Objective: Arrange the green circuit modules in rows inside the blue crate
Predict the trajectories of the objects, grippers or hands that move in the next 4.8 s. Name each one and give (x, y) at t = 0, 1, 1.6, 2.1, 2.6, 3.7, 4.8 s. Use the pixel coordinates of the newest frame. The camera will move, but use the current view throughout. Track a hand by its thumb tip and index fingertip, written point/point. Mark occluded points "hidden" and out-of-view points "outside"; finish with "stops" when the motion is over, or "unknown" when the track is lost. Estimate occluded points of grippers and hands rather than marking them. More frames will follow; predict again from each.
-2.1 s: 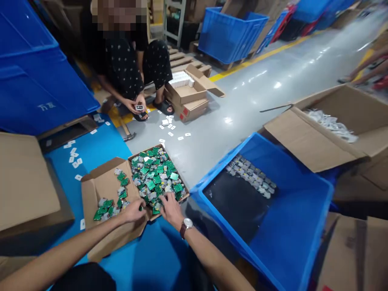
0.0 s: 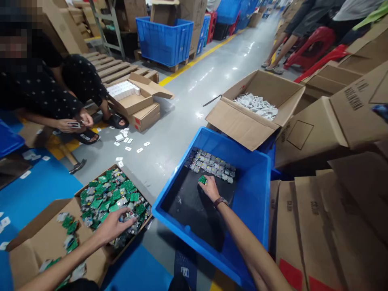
green and grey circuit module: (202, 179) (204, 173) (207, 177) (211, 177) (208, 172) stops
green and grey circuit module: (129, 216) (186, 187) (186, 188) (186, 188) (191, 194) (215, 183) (214, 174)
left hand: (134, 216)/(133, 214) (186, 192)/(186, 184) (185, 193)/(185, 184) (185, 193)/(184, 185) (189, 195)/(188, 190) (195, 185)/(202, 173) (176, 179)/(176, 166)
right hand: (200, 181)/(202, 174) (202, 174)/(205, 172) (205, 176)/(207, 171) (209, 177)/(211, 175) (203, 173)/(200, 176) (211, 184)/(213, 180) (213, 184)/(217, 182)

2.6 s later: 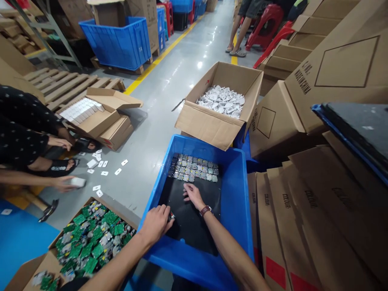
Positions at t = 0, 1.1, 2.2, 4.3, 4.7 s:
green and grey circuit module: (172, 217) (200, 189) (196, 181) (196, 181) hidden
green and grey circuit module: hidden (175, 197) (175, 197) hidden (197, 188)
left hand: (172, 216)/(171, 209) (160, 226)/(165, 209) (155, 202)/(153, 187) (153, 203)/(154, 189) (151, 207)/(154, 193)
right hand: (185, 183)/(184, 185) (197, 190)/(199, 184) (198, 190)/(202, 185) unknown

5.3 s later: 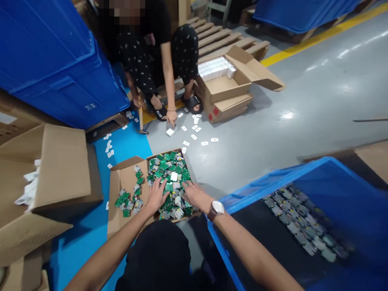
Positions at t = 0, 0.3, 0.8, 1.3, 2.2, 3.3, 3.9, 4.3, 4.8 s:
green and grey circuit module: hidden hidden hidden hidden (186, 177) (257, 210) (254, 195) (258, 211) (258, 208)
green and grey circuit module: hidden hidden hidden (157, 192) (151, 195) (251, 250) (249, 248) (250, 249) (247, 246)
left hand: (167, 191)/(167, 180) (163, 194)/(167, 185) (163, 191)/(163, 181) (160, 192)/(160, 191) (150, 184)/(160, 187) (258, 260)/(248, 242) (259, 258)/(248, 242) (259, 260)/(247, 241) (256, 259)/(243, 241)
right hand: (184, 194)/(180, 183) (184, 189)/(180, 183) (183, 190)/(182, 182) (187, 187)/(184, 183) (188, 175)/(188, 180) (249, 200)/(255, 199) (254, 192)/(253, 191) (258, 205)/(257, 201) (254, 208)/(258, 204)

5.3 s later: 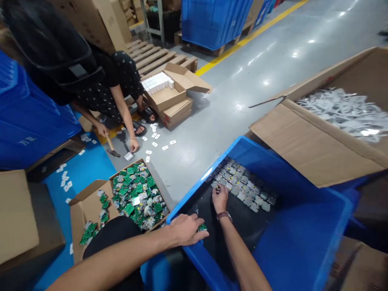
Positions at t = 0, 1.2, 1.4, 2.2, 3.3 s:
green and grey circuit module: (202, 228) (217, 201) (215, 200) (219, 193) hidden
left hand: (208, 233)/(202, 223) (208, 220)/(203, 211) (206, 219)/(202, 211) (196, 218)/(201, 205) (201, 196)/(204, 204)
right hand: (214, 186)/(215, 181) (210, 199)/(214, 195) (211, 199)/(212, 192) (217, 192)/(220, 186) (195, 215)/(194, 201)

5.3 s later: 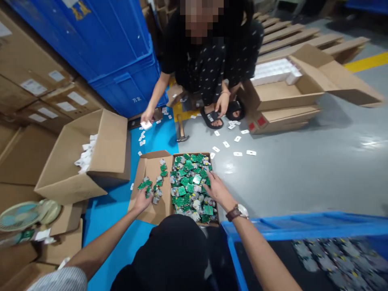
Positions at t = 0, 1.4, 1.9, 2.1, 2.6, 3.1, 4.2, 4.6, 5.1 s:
green and grey circuit module: hidden (197, 183) (232, 215) (259, 240) outside outside outside outside outside
green and grey circuit module: hidden hidden hidden hidden (254, 202) (273, 282) (271, 280) (272, 280) (270, 270)
left hand: (155, 191)/(150, 185) (167, 191)/(166, 190) (177, 191)/(177, 188) (177, 184)/(177, 177) (270, 219)/(265, 202) outside/(285, 285) outside/(284, 284) outside/(284, 284) (277, 285)/(291, 263)
right hand: (204, 183)/(205, 171) (198, 180)/(197, 175) unknown

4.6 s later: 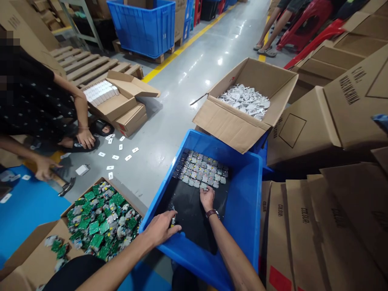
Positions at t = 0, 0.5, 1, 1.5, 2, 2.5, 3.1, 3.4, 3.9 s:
green and grey circuit module: (173, 219) (175, 213) (204, 206) (205, 199) (209, 193) (208, 189) (208, 189) (208, 189) hidden
green and grey circuit module: hidden hidden (173, 212) (173, 212) (172, 212) (180, 207) (196, 202) (215, 194) (196, 187)
left hand: (180, 226)/(179, 213) (179, 217)/(178, 197) (175, 215)/(176, 200) (175, 215)/(177, 201) (177, 213)/(176, 201) (178, 204)/(179, 198) (156, 205)/(169, 190) (157, 203)/(168, 193) (143, 198)/(148, 187)
right hand: (201, 188)/(204, 185) (176, 204)/(174, 202) (210, 191)/(210, 192) (207, 199)/(207, 194) (209, 194)/(211, 190) (185, 198)/(183, 198) (196, 204)/(196, 197) (212, 193)/(216, 190) (191, 185)/(193, 179)

